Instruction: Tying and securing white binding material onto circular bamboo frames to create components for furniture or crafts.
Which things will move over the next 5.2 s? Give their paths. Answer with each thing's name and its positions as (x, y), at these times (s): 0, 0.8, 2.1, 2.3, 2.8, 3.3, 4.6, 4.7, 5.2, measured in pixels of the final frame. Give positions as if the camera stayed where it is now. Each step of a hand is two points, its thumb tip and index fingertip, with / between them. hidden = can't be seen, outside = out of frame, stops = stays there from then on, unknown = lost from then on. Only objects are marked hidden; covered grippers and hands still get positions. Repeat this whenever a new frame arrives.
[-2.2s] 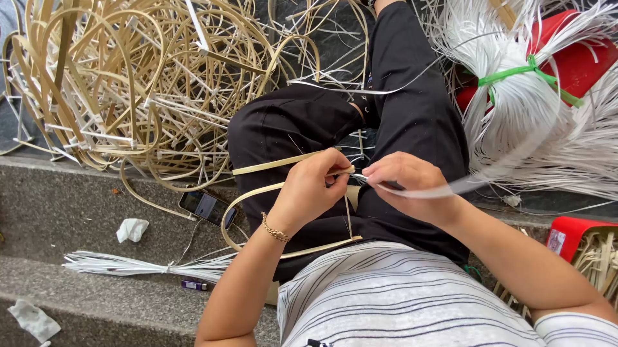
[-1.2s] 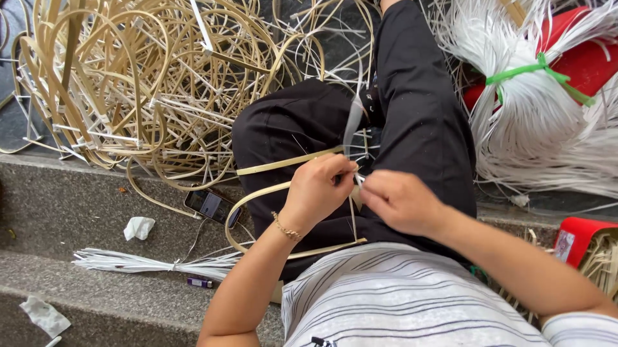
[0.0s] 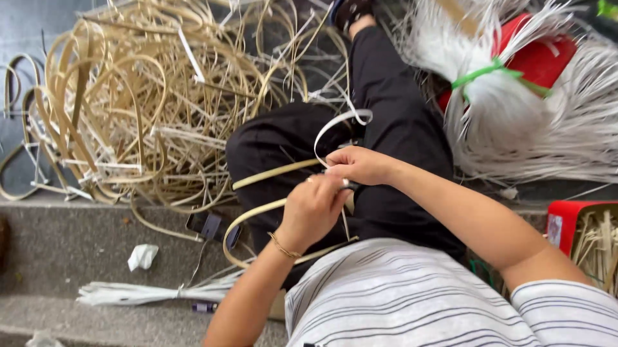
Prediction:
curved bamboo frame with crosspiece: (235, 224) (230, 234) (228, 247) (228, 248) (230, 248) (229, 253) (254, 291) (252, 291) (228, 247)
white binding strip: (333, 122) (345, 144) (341, 166) (338, 170) (340, 166) (344, 164) (382, 162) (380, 154) (367, 141)
left hand: (347, 193)/(339, 186) (333, 188)/(336, 178) (334, 207)/(336, 201) (332, 203)/(330, 199) (333, 209)/(333, 205) (330, 221)/(329, 212) (309, 196)/(306, 193) (312, 194)/(309, 193) (332, 210)/(322, 206)
right hand: (328, 174)/(343, 176) (340, 197)/(344, 198) (328, 178)/(342, 182) (326, 183)/(341, 184) (329, 175)/(343, 182) (327, 213)/(321, 220) unknown

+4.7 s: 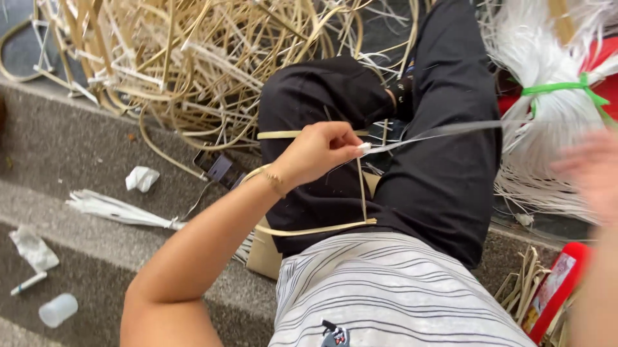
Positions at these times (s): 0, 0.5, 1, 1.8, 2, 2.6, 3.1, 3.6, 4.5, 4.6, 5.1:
curved bamboo frame with crosspiece: (266, 230) (257, 177) (265, 170) (261, 181) (260, 236) (294, 224) (297, 212) (301, 219) (315, 217) (312, 218) (300, 219)
white binding strip: (454, 129) (442, 111) (454, 162) (481, 115) (458, 109) (463, 132) (425, 146) (515, 135) (501, 239) (503, 214) (512, 140)
left hand: (359, 151)/(354, 149) (377, 174)/(368, 166) (371, 164)/(374, 154) (362, 169)/(354, 157) (329, 134)/(322, 136) (353, 147)/(350, 142) (328, 97)/(316, 109) (351, 163)/(337, 152) (359, 177)/(358, 169) (359, 183)/(351, 172) (367, 163)/(353, 158)
right hand: (537, 156)/(518, 158) (381, 146)/(378, 162) (377, 201)/(375, 189) (557, 82)/(543, 83) (589, 99)/(566, 87) (357, 192)/(354, 184) (475, 168)/(459, 167) (428, 143)/(413, 127) (368, 157)/(356, 160) (377, 151)/(366, 158) (391, 171)/(391, 169)

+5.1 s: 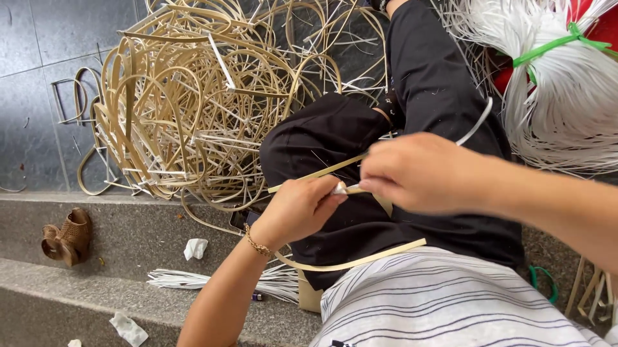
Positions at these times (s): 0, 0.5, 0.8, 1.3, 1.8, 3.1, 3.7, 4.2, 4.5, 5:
white binding strip: (468, 135) (486, 159) (492, 171) (494, 191) (363, 172) (458, 138) (356, 213) (449, 166) (382, 185) (398, 203)
left hand: (344, 197)/(332, 196) (343, 203)/(339, 199) (343, 209)/(344, 207) (341, 204)/(343, 197) (340, 206)/(345, 201) (334, 187)/(334, 186) (334, 201)/(336, 195) (334, 195)/(330, 191) (329, 182)/(318, 185) (355, 220)/(340, 215)
right hand: (367, 199)/(370, 195) (383, 208)/(381, 216) (361, 192)/(355, 195) (378, 241)/(380, 254) (376, 159)/(369, 154) (365, 190)/(372, 186) (370, 222)/(369, 226) (374, 227)/(367, 221) (425, 185)/(413, 179) (395, 183)/(380, 179)

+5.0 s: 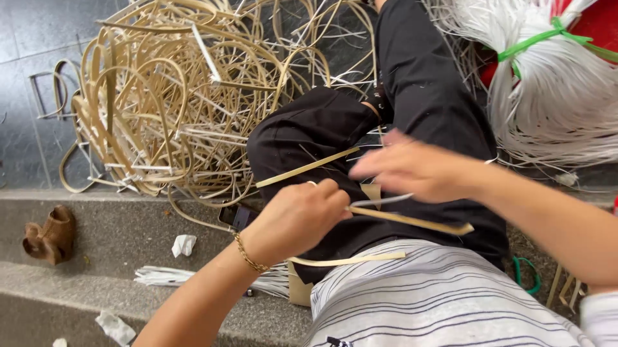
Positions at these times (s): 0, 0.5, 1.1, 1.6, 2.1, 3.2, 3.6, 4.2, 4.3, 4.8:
curved bamboo frame with crosspiece: (299, 261) (292, 263) (295, 260) (296, 284) (257, 219) (258, 217) (258, 216) (252, 222) (252, 223) (249, 228)
white binding strip: (391, 200) (365, 216) (368, 205) (465, 173) (467, 154) (367, 191) (369, 203) (370, 184) (367, 213) (409, 144)
left hand: (348, 217)/(333, 211) (352, 199)/(345, 195) (358, 217)/(356, 212) (349, 197)/(346, 197) (363, 230)/(357, 221) (357, 218)/(350, 214) (360, 218)/(352, 214) (359, 213)/(344, 216) (356, 205)/(345, 207) (365, 230)/(343, 231)
right hand: (388, 179)/(373, 174) (377, 235)/(378, 235) (371, 208)/(368, 215) (365, 225)/(354, 228) (374, 207)/(377, 219) (374, 192)/(369, 199) (377, 209)/(372, 216) (388, 188)/(384, 192) (394, 219)/(378, 215) (404, 147)/(400, 139)

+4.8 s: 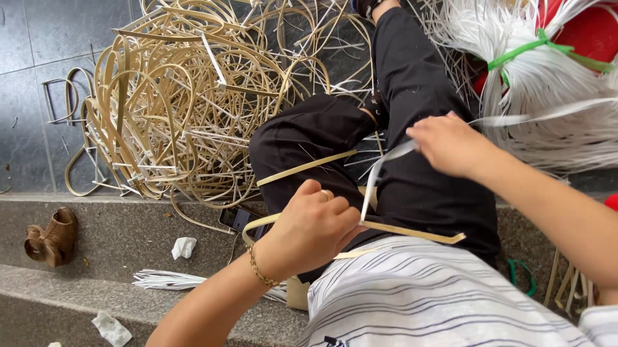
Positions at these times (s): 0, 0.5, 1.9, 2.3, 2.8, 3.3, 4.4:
white binding strip: (406, 147) (478, 157) (370, 219) (368, 206) (369, 219) (372, 221) (458, 165)
left hand: (363, 228)/(342, 229) (350, 214)/(336, 220) (355, 198)/(344, 206) (356, 195)/(340, 203) (357, 205)/(343, 211) (362, 210)/(350, 212) (374, 230)/(364, 223)
right hand: (401, 150)/(397, 142) (378, 223)/(380, 226) (387, 243)/(380, 245) (392, 215)/(387, 209) (389, 235)/(381, 234) (392, 248)/(378, 241) (389, 211)/(380, 213)

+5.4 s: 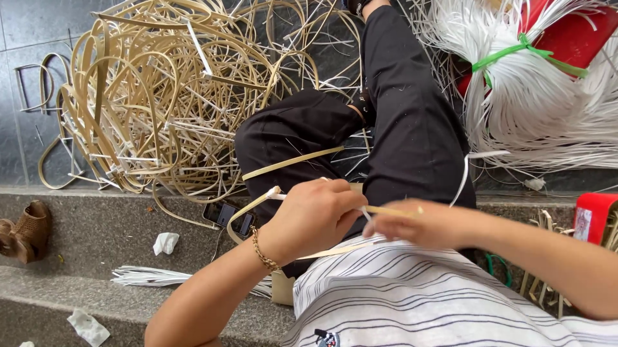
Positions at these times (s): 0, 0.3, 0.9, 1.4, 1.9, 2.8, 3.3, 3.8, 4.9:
white binding strip: (462, 183) (462, 181) (372, 206) (370, 192) (368, 193) (426, 181) (466, 186) (377, 216) (374, 214)
left hand: (358, 212)/(357, 206) (356, 204)/(351, 199) (363, 222)/(358, 218) (363, 222)/(353, 216) (356, 211)/(351, 206) (359, 209)/(352, 206) (360, 212)/(357, 207) (369, 223)/(362, 212) (367, 210)/(369, 203)
right hand: (376, 222)/(370, 229) (385, 233)/(376, 232) (378, 217)/(378, 220) (376, 194)/(379, 199) (386, 203)/(381, 208) (381, 222)/(376, 228) (378, 228)/(372, 233) (385, 222)/(374, 221) (383, 223)/(383, 234)

